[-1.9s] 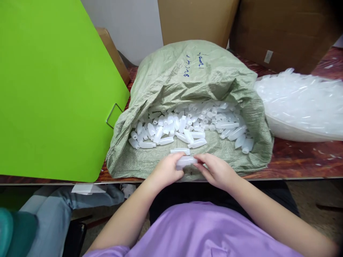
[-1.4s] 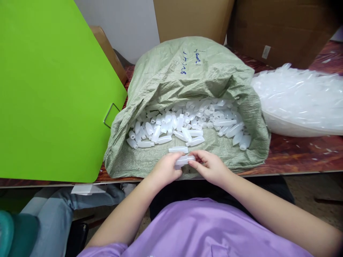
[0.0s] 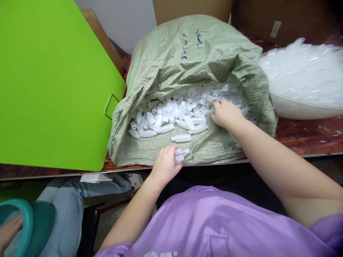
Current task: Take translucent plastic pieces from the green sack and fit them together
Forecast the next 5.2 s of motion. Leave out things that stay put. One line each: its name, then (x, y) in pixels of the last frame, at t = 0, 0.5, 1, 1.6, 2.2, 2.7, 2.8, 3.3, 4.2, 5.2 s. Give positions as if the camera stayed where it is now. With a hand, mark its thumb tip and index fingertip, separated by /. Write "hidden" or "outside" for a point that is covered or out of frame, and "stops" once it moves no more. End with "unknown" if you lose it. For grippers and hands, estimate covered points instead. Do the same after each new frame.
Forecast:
bunch of small translucent plastic bottles: (181, 155) (179, 155) (183, 154) (187, 157) (188, 159) (189, 164) (192, 165) (192, 172) (199, 176) (190, 169)
left hand: (178, 160)/(178, 151) (176, 160)/(178, 153) (190, 159)/(186, 153) (191, 166)/(189, 157) (195, 171)/(189, 160) (196, 178)/(190, 166) (197, 178)/(190, 166) (200, 190)/(193, 174) (195, 180)/(197, 178) (200, 177)/(201, 174)
right hand: (212, 113)/(214, 107) (205, 115)/(206, 111) (188, 142)/(180, 135) (205, 154)/(195, 146) (201, 148)/(209, 163) (205, 162)/(204, 163) (206, 160)/(205, 165) (207, 180)/(202, 169) (211, 116)/(214, 115) (217, 178)/(204, 176)

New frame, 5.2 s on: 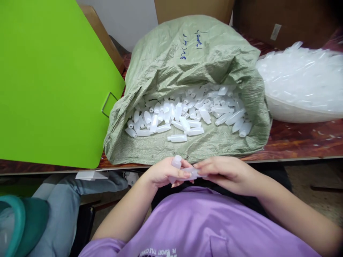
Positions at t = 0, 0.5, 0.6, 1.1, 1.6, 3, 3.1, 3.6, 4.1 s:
bunch of small translucent plastic bottles: (183, 168) (182, 169) (182, 171) (186, 167) (186, 165) (191, 169) (190, 167) (190, 162) (190, 165)
left hand: (192, 177)/(194, 174) (191, 179)/(193, 177) (190, 179)/(193, 179) (195, 173)/(193, 171) (196, 169)/(193, 168) (196, 170)/(193, 175) (198, 168)/(192, 174) (202, 168)/(191, 166) (195, 171)/(191, 168)
right hand: (209, 179)/(195, 176) (206, 183)/(192, 182) (207, 187)/(193, 185) (199, 172)/(201, 174) (200, 175)/(195, 167) (200, 125)/(197, 121) (201, 133)/(197, 129) (205, 147)/(199, 140) (202, 167)/(191, 158)

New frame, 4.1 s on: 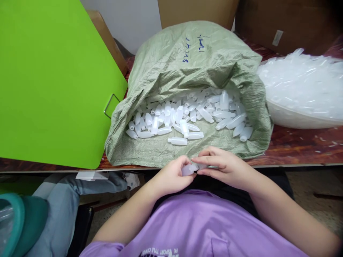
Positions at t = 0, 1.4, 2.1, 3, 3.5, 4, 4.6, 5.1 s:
bunch of small translucent plastic bottles: (190, 169) (192, 180) (189, 191) hidden hidden hidden hidden hidden
small translucent plastic bottle: (178, 141) (178, 141) (178, 141) (178, 141) (180, 138) (185, 150) (183, 168) (189, 162)
left hand: (195, 175)/(191, 171) (200, 199)/(194, 190) (197, 217)/(195, 208) (198, 195)/(195, 182) (180, 145)/(184, 133) (188, 144)/(178, 147) (191, 156)/(182, 166) (190, 152)/(186, 165)
right hand: (202, 171)/(191, 162) (194, 187)/(195, 178) (190, 202)/(198, 190) (202, 120)/(200, 120) (199, 131)/(197, 127) (206, 158)/(202, 150) (209, 183)/(195, 181) (201, 166)/(197, 161)

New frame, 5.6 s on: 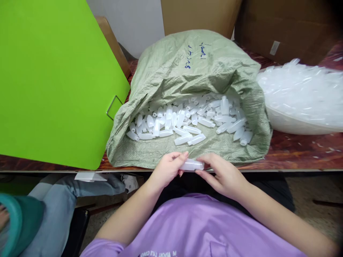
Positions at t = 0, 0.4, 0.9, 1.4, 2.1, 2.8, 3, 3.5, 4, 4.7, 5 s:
small translucent plastic bottle: (190, 165) (190, 169) (191, 177) hidden hidden hidden hidden hidden hidden hidden hidden
small translucent plastic bottle: (183, 139) (183, 139) (183, 139) (185, 138) (188, 152) (187, 164) (189, 163) (188, 166) (190, 178) hidden hidden
left hand: (188, 155)/(185, 168) (189, 157)/(184, 172) (199, 188)/(194, 175) (182, 144)/(180, 140) (182, 159)/(185, 160) (180, 172)/(184, 173) (183, 169)/(186, 170) (183, 173)/(185, 174) (182, 187)/(186, 186) (195, 196)/(192, 186) (202, 143)/(199, 144)
right hand: (198, 170)/(198, 167) (194, 173)/(198, 172) (197, 133)/(196, 135) (190, 123)/(190, 118) (203, 156)/(193, 154) (189, 162)/(197, 165) (192, 156)/(203, 169) (194, 168)/(194, 166) (192, 185)/(197, 177) (218, 122)/(223, 122) (215, 122)/(221, 119)

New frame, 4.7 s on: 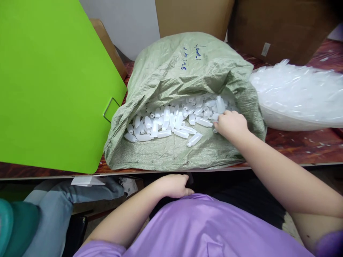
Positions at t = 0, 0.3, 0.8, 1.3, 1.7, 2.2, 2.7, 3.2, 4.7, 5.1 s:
small translucent plastic bottle: (195, 140) (197, 136) (198, 138) (196, 155) (192, 154) (189, 158) hidden hidden hidden hidden
small translucent plastic bottle: (181, 133) (181, 133) (181, 133) (181, 133) (181, 133) (181, 133) (181, 133) (183, 134) (183, 150) (181, 151)
left hand: (195, 195)/(191, 186) (200, 143)/(197, 144) (205, 137)/(197, 130) (200, 150)/(192, 153) (191, 146)/(186, 153) (187, 149)/(181, 156) (195, 159)/(193, 152) (182, 139)/(184, 137) (188, 149)/(178, 148) (186, 150)/(177, 150)
right hand: (216, 122)/(220, 122) (213, 122)/(218, 119) (211, 153)/(209, 146) (207, 151)/(203, 164) (202, 160)/(200, 158) (197, 164)/(194, 160) (186, 123)/(186, 121) (186, 124)/(188, 121) (196, 154)/(193, 155) (191, 154)/(191, 154)

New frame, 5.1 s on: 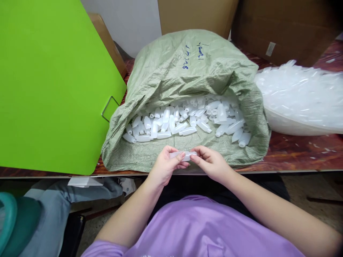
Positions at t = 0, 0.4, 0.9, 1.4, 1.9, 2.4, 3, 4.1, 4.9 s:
small translucent plastic bottle: (188, 131) (188, 131) (188, 140) (189, 148) (187, 158) (187, 167) (187, 166) (192, 178) hidden
left hand: (187, 154)/(177, 153) (213, 189)/(206, 168) (194, 130)/(194, 129) (186, 145)/(184, 139) (180, 150)/(179, 154) (187, 154)/(183, 169) (184, 153)/(179, 170) (193, 162)/(186, 176) (185, 148)/(185, 148)
right hand: (192, 158)/(191, 158) (202, 117)/(208, 116) (202, 120)/(205, 116) (203, 154)/(199, 145) (203, 164)/(197, 159) (206, 172)/(197, 169) (197, 168)/(194, 163) (196, 181)/(207, 186) (197, 121)/(201, 119)

